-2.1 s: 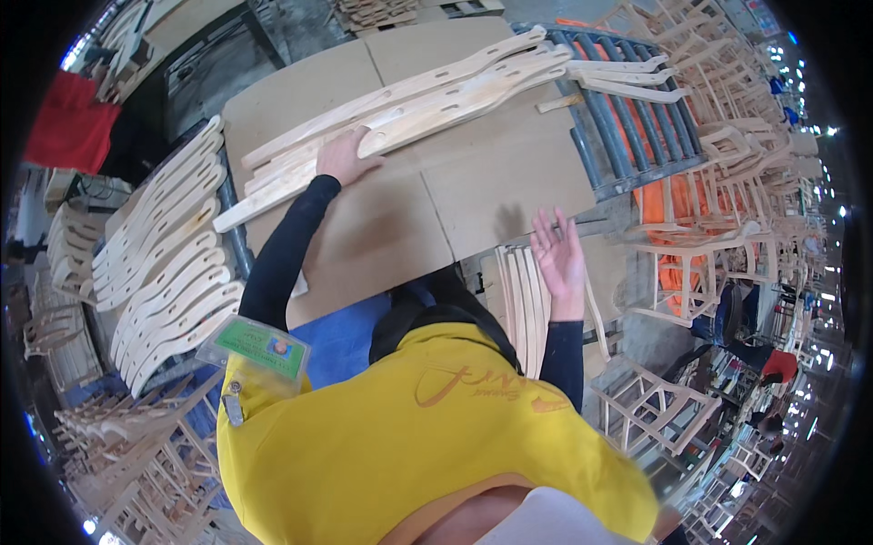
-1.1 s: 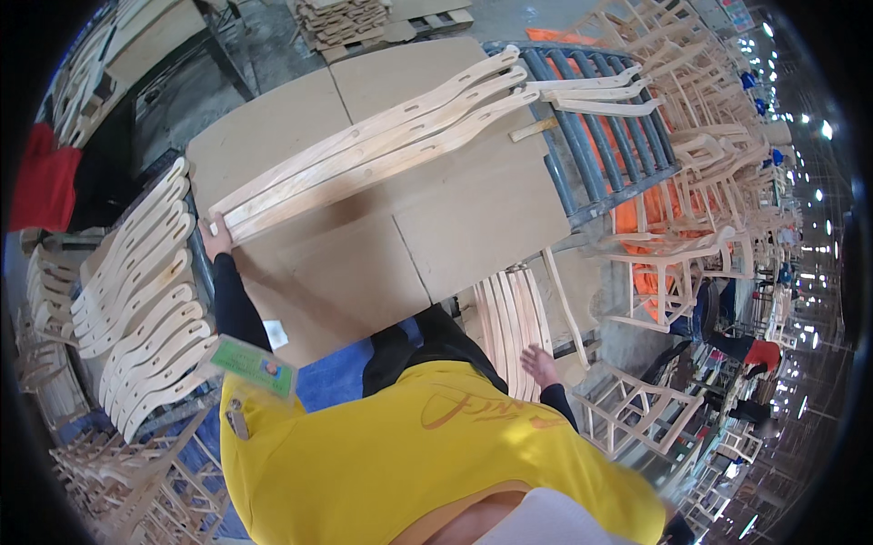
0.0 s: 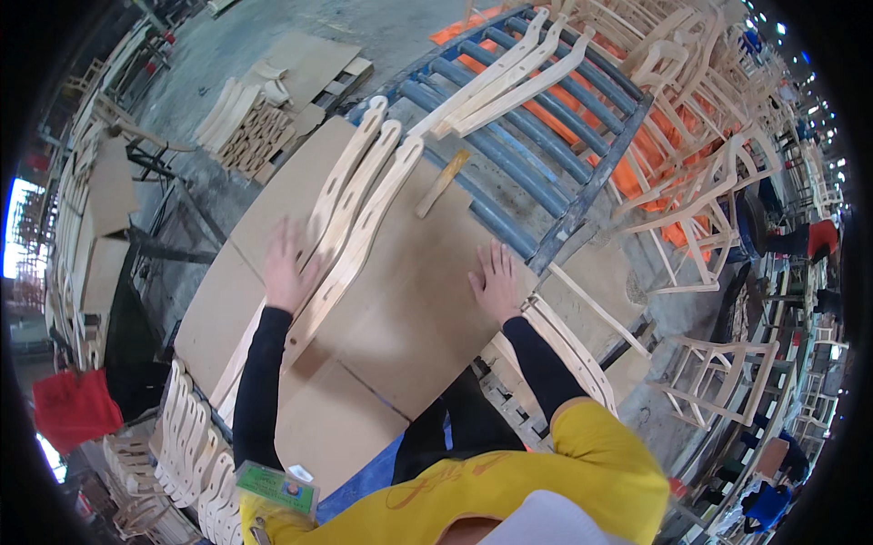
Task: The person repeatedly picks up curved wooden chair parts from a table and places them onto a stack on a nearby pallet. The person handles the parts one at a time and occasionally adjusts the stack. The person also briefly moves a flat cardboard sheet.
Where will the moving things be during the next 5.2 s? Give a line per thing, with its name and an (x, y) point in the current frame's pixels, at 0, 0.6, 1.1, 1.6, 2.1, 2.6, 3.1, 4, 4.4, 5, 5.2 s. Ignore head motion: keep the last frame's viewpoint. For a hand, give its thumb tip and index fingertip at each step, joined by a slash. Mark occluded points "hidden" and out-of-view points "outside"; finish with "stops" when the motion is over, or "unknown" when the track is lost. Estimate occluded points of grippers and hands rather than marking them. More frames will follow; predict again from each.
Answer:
pair of curved wooden chair legs: (348, 245) (348, 245) (348, 245) (348, 245) (348, 245) (348, 245) (348, 245) (319, 291) (319, 300) stops
pair of curved wooden chair legs: (498, 79) (497, 80) (517, 83) (540, 128) (509, 220) (433, 363) (401, 355) stops
curved wooden chair leg: (525, 93) (522, 94) (541, 95) (570, 146) (538, 251) (469, 377) (449, 347) (456, 351) stops
left hand: (316, 256)/(294, 220) (467, 137)/(440, 96) (485, 143)/(456, 107) (491, 235)/(458, 181) (462, 397)/(414, 342) (373, 476)/(341, 430) (316, 404)/(293, 379) (304, 347)/(281, 346) (231, 393)/(217, 401) (231, 388)/(221, 389) (230, 391)/(225, 387)
right hand: (475, 274)/(485, 247) (470, 278)/(480, 248) (471, 276)/(480, 247) (541, 203)/(501, 190) (564, 222)/(536, 204) (513, 338)/(480, 323) (453, 331)/(452, 336) (470, 369)/(473, 368) (500, 379)/(504, 376) (493, 377)/(497, 374) (480, 372)/(485, 368)

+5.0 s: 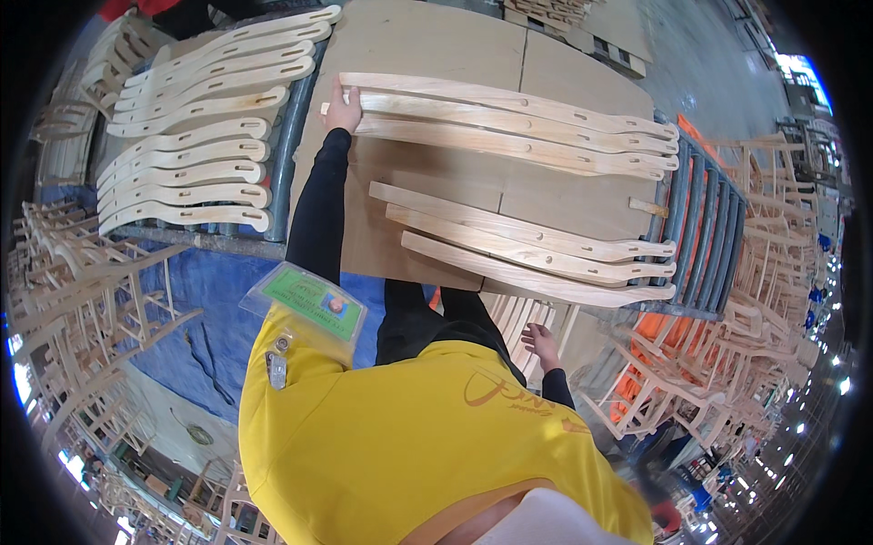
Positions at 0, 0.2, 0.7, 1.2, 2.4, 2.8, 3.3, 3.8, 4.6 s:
pair of curved wooden chair legs: (525, 247) (525, 247) (525, 247) (525, 247) (525, 247) (525, 247) (535, 243) (498, 240) (504, 122)
left hand: (356, 88)/(335, 78) (349, 89)/(339, 81) (341, 90)/(339, 86) (456, 147)/(455, 122) (419, 135)/(465, 84) (456, 237)/(489, 201) (482, 249)/(496, 218) (407, 250)/(428, 199) (360, 79)/(329, 58)
right hand: (532, 324)/(527, 325) (534, 313)/(530, 313) (524, 332)/(524, 333) (531, 327)/(530, 327) (522, 146)/(514, 148) (553, 231)/(561, 226) (550, 279)/(566, 290) (553, 245)/(541, 232) (542, 158)/(546, 161)

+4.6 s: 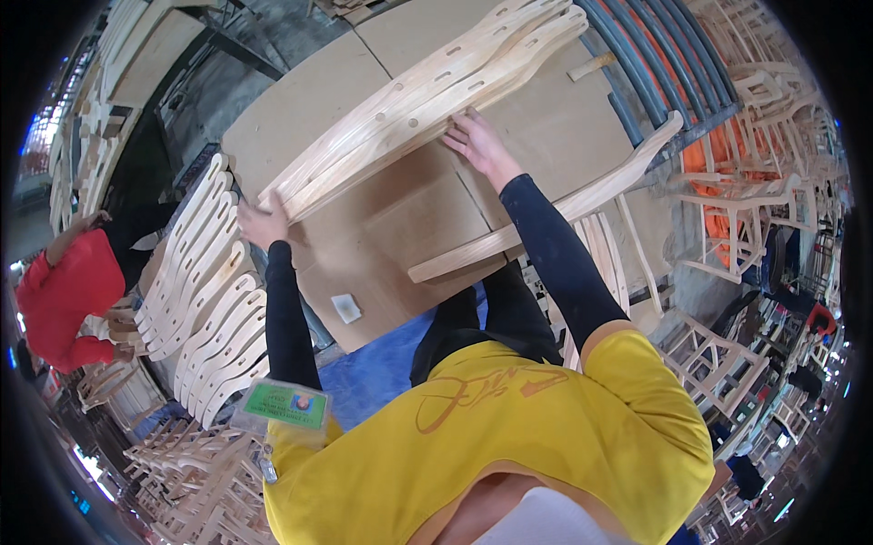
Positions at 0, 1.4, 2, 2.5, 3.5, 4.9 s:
curved wooden chair leg: (559, 211) (539, 178) (439, 145) (427, 147) (426, 114) (426, 114)
left hand: (276, 192)/(242, 199) (440, 291)/(423, 262) (366, 219)/(345, 204) (357, 232)/(334, 222) (359, 318)/(339, 312) (464, 337)/(456, 325)
right hand: (452, 115)/(464, 110) (522, 206)/(517, 194) (507, 173)/(498, 162) (570, 276)/(565, 268) (559, 264)/(555, 261) (586, 322)/(579, 316)

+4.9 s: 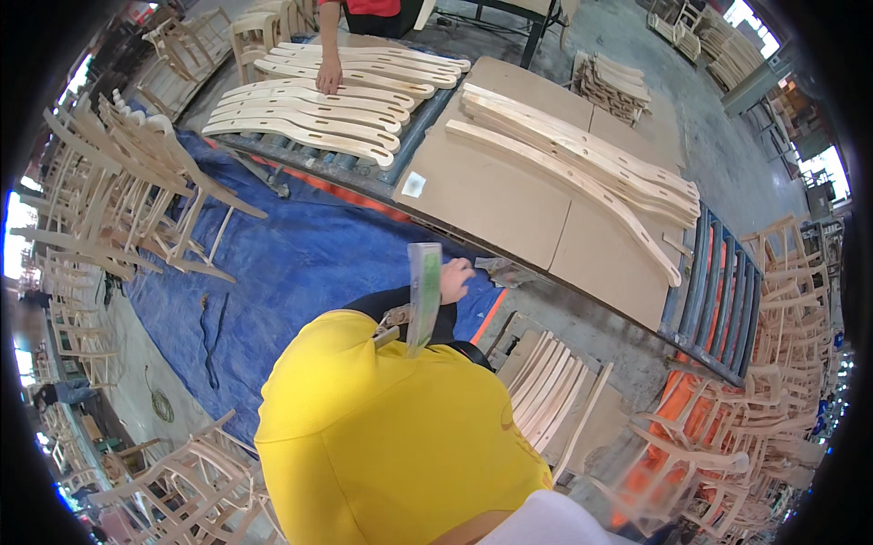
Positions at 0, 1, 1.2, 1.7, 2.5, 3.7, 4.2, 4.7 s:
pair of curved wooden chair legs: (539, 379) (539, 379) (539, 379) (539, 379) (518, 414) (536, 466) (592, 493) (555, 430)
curved wooden chair leg: hidden hidden hidden hidden (524, 419) (545, 450) (615, 473) (577, 413)
left hand: (465, 289)/(471, 276) (429, 292)/(432, 284) (420, 283)/(423, 277) (515, 338)/(525, 333) (539, 353)/(556, 373) (496, 384)/(542, 377) (477, 369)/(533, 347) (483, 406)/(543, 375)
right hand: (520, 410)/(515, 406) (481, 432)/(480, 428) (465, 434)/(464, 430) (444, 410)/(444, 414) (438, 377)/(447, 386) (529, 443)/(542, 432) (600, 484)/(615, 462) (571, 417)/(578, 392)

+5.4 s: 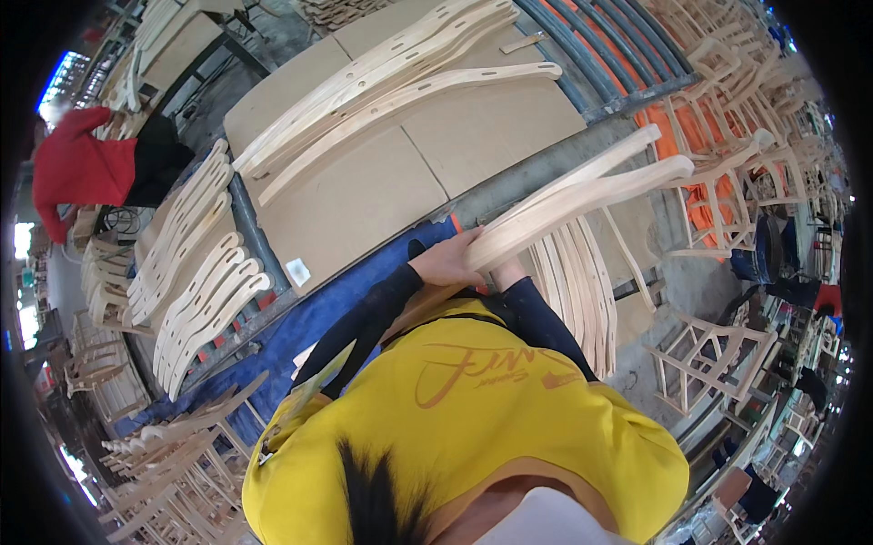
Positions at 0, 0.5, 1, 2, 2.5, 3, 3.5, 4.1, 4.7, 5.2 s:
pair of curved wooden chair legs: (525, 229) (431, 202) (418, 193) (420, 199) (423, 184) (399, 169) (356, 68) (371, 58) (481, 63) (481, 63)
curved wooden chair leg: (532, 204) (435, 167) (425, 147) (338, 69) (331, 73) (331, 73) hidden hidden hidden hidden
left hand: (482, 286)/(481, 231) (422, 192)/(439, 187) (403, 169)/(396, 174) (341, 69)/(342, 64) (406, 192)/(401, 152) (398, 193)/(390, 152) (364, 92)/(348, 56) (361, 98)/(342, 65) (512, 227)/(541, 205) (567, 243)/(592, 236)
right hand: (504, 220)/(480, 217) (478, 183)/(452, 191) (447, 181)/(445, 185) (450, 192)/(450, 194) (449, 191)/(449, 196) (460, 145)/(448, 145) (429, 94)/(420, 98) (541, 294)/(536, 295) (491, 311)/(493, 310) (494, 338)/(501, 334)

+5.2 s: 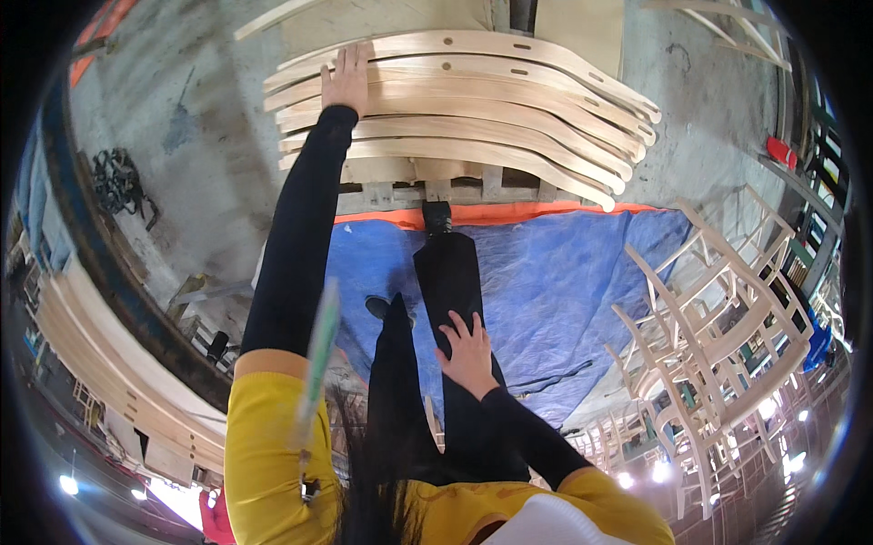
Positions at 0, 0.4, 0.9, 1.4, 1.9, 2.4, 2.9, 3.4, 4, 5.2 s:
pair of curved wooden chair legs: (457, 54) (453, 93) (380, 321) (216, 384) (191, 365) (171, 352) stops
pair of curved wooden chair legs: hidden hidden hidden (443, 63) (443, 63) (443, 63) (443, 54) (453, 60) (447, 106) (229, 431)
left hand: (365, 94)/(363, 44) (390, 120)/(383, 79) (358, 414)/(316, 391) (267, 450)/(238, 446) (236, 430)/(213, 440) (248, 412)/(203, 408) (360, 102)/(337, 65) (367, 76)/(369, 36) (368, 163)/(354, 119) (302, 498)/(267, 482)
right hand: (441, 350)/(446, 327) (440, 330)/(447, 311) (455, 260)/(419, 235) (159, 374)/(166, 367) (173, 374)/(182, 368) (258, 372)/(259, 360) (441, 337)/(449, 312) (446, 331)/(452, 310) (447, 323)/(454, 306) (184, 421)/(179, 408)

